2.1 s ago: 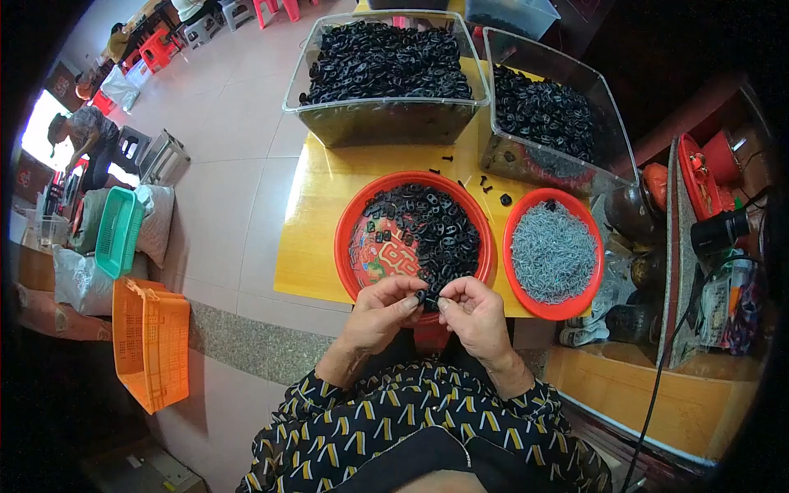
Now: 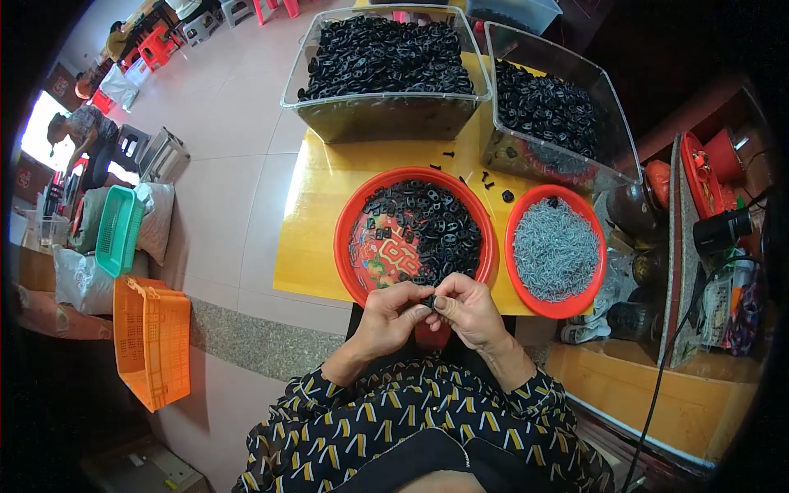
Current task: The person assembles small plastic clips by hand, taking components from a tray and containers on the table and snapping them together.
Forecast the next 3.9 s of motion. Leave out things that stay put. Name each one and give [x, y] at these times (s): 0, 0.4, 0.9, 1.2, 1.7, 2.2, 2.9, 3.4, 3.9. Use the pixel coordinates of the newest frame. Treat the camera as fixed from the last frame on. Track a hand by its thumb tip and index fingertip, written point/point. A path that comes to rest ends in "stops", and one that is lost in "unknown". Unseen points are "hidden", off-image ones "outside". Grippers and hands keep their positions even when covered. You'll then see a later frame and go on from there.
black plastic clip: [429, 302] [431, 290] [500, 194] hidden hidden hidden hidden hidden hidden
left hand: [428, 310]/[434, 293] [427, 298]/[432, 279] [399, 303]/[396, 278] [382, 291]/[383, 277] [359, 276]/[357, 264] [368, 245]/[374, 232] [383, 260]/[380, 234] [385, 263]/[384, 249] [384, 261]/[384, 249]
right hand: [436, 298]/[437, 300] [445, 283]/[439, 285] [516, 194]/[516, 189] [502, 191]/[499, 190] [425, 269]/[418, 264] [431, 273]/[422, 264] stops

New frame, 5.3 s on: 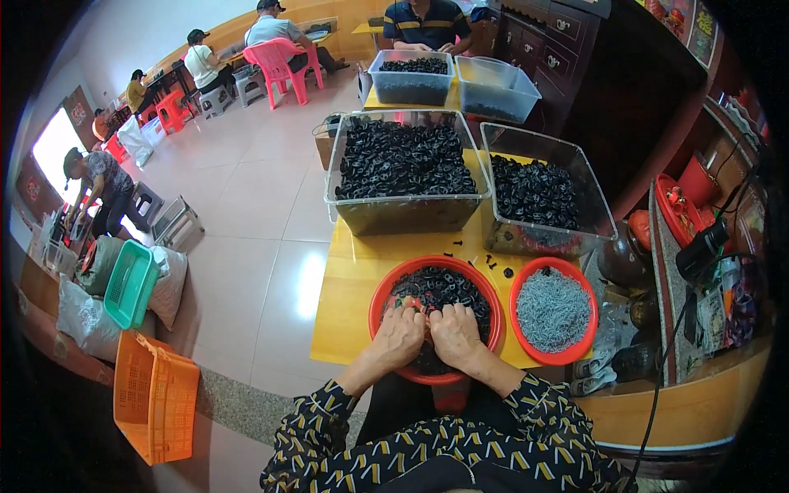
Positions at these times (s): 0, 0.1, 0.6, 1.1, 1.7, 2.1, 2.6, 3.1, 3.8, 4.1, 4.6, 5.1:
black plastic clip piece: hidden hidden [452, 335] [438, 351] [453, 356] [451, 359] [457, 357] [464, 356] [463, 358] [475, 352] [478, 350] [468, 341]
left hand: [417, 330]/[417, 322] [415, 332]/[417, 323] [424, 348]/[422, 345] [423, 353]/[424, 346] [441, 358]/[440, 348] [443, 361]/[441, 353] [450, 360]/[452, 356] [453, 361]/[454, 346] [458, 358]/[458, 361] [452, 335]/[450, 331] [444, 311]/[440, 306] [455, 359]/[458, 347]
right hand: [437, 328]/[441, 322] [436, 328]/[441, 322] [453, 331]/[450, 328] [448, 352]/[440, 343] [456, 361]/[456, 355] [456, 361]/[457, 358] [457, 362]/[458, 361] [468, 355]/[467, 352] [464, 360]/[465, 360] [474, 352]/[475, 349] [480, 349]/[479, 347] [475, 341]/[472, 340]

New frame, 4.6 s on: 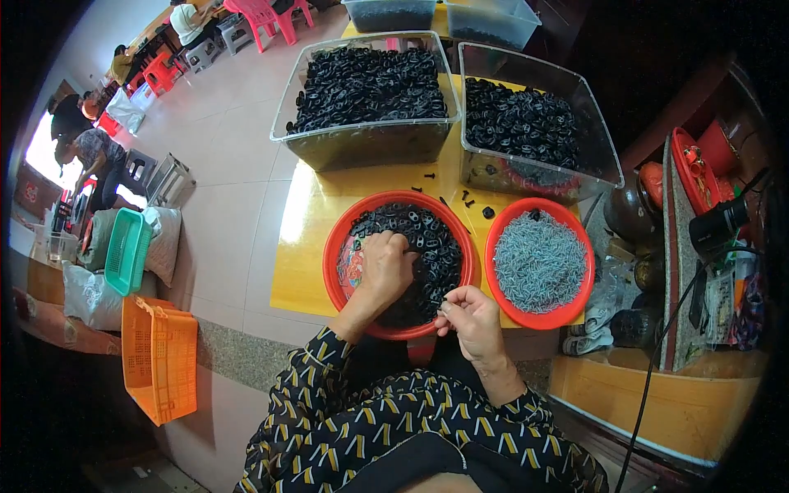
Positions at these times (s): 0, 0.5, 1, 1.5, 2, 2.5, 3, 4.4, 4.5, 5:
black plastic clip piece: [444, 304] [429, 294] [417, 297] [419, 295] [414, 312] [414, 315] [411, 317] [408, 319] [406, 317] [464, 229]
black plastic clip frame: hidden [421, 303] [402, 303] [403, 314] [398, 313] [402, 315] [405, 317] [404, 319] [404, 317] [464, 229]
left hand: [411, 255]/[405, 250] [415, 313]/[418, 300] [404, 312]/[408, 299] [406, 322]/[409, 309] [395, 320]/[399, 299] [398, 326]/[400, 303] [403, 329]/[405, 308] [407, 324]/[408, 306] [403, 324]/[406, 304] [383, 321]/[379, 300]
right hand: [446, 304]/[445, 301] [437, 295]/[434, 293] [424, 298]/[421, 295] [426, 296]/[424, 292] [425, 311]/[423, 309] [419, 315]/[420, 313] [418, 318]/[420, 316] [415, 319]/[412, 316] [415, 315]/[410, 314] [474, 240]/[470, 237]

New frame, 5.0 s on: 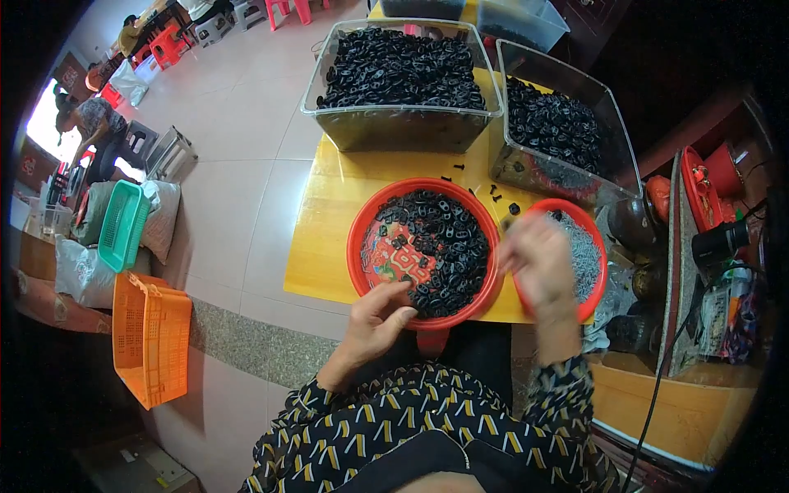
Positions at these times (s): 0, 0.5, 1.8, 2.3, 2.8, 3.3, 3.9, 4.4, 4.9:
black plastic clip piece: hidden hidden [438, 297] [441, 307] [440, 308] [442, 311] [450, 305] [457, 299] [464, 298]
left hand: [410, 311]/[408, 289] [365, 280]/[365, 264] [419, 298]/[419, 293] [424, 308]/[424, 300] [427, 310]/[427, 302] [433, 313]/[438, 301] [442, 311]/[447, 282] [447, 298]/[450, 292] [456, 299]/[457, 300]
right hand: [516, 235]/[512, 232] [438, 263]/[435, 260] [445, 297]/[443, 293] [448, 313]/[449, 304] [445, 314]/[446, 306] [446, 319]/[445, 312] [455, 307]/[449, 301] [462, 304]/[459, 295] unknown

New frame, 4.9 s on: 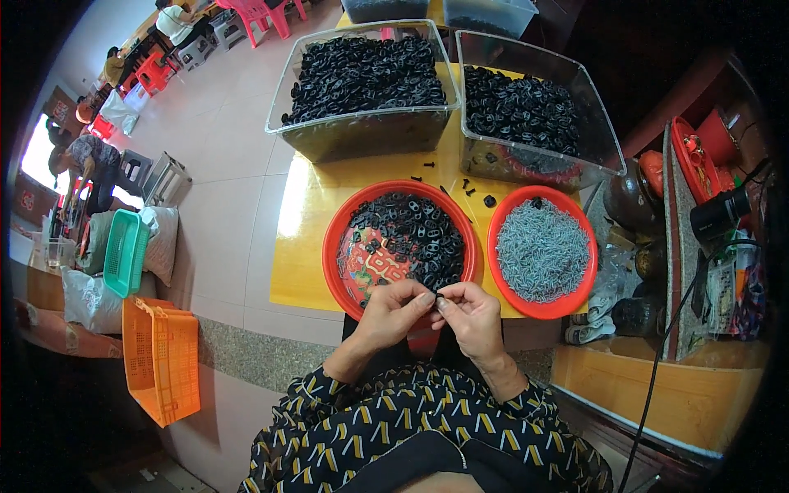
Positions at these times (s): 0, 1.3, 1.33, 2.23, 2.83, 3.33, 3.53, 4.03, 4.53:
black plastic clip piece: [438, 297] [416, 286] [414, 288] [414, 302] [413, 304] [411, 305] [409, 308] [413, 312] [413, 303]
black plastic clip frame: hidden [410, 292] [408, 292] [400, 299] [407, 304] [408, 305] [407, 308] [411, 313] [412, 303]
left hand: [428, 299]/[431, 300] [405, 301]/[414, 288] [405, 300]/[412, 287] [396, 308]/[401, 287] [404, 314]/[407, 291] [405, 313]/[409, 292] [404, 315]/[410, 296] [408, 318]/[415, 303] [409, 309]/[413, 291]

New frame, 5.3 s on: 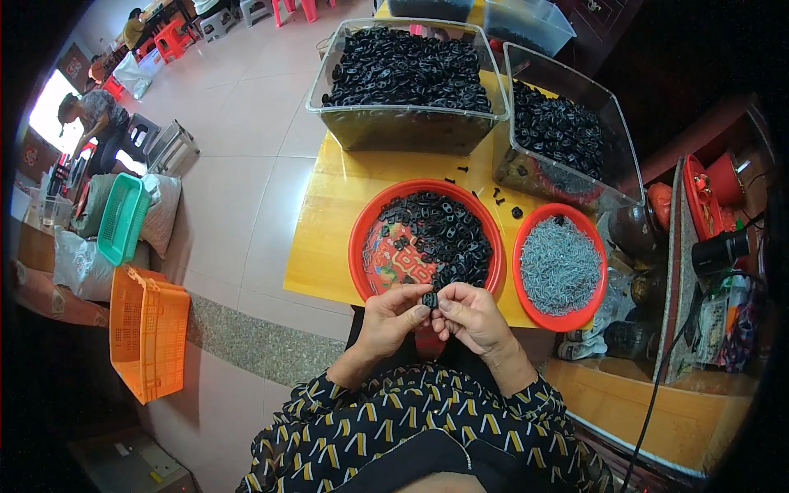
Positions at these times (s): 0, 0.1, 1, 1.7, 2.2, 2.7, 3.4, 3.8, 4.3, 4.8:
black plastic clip piece: hidden hidden hidden hidden hidden hidden [432, 273] [437, 284] [434, 293] [431, 301]
left hand: [426, 309]/[430, 288] [426, 309]/[430, 289] [427, 310]/[430, 289] [366, 283]/[363, 266] [395, 278]/[390, 268] [396, 276]/[399, 265] [423, 277]/[427, 275] [421, 279]/[424, 277] [423, 289]/[424, 288] [423, 297]/[425, 298]
right hand: [443, 301]/[437, 302] [441, 303]/[436, 303] [442, 299]/[435, 302] [453, 264]/[452, 257] [444, 270]/[441, 265] [439, 270]/[437, 265] [442, 275]/[440, 269] [445, 281]/[437, 275] [443, 292]/[441, 283] [438, 297]/[435, 290]

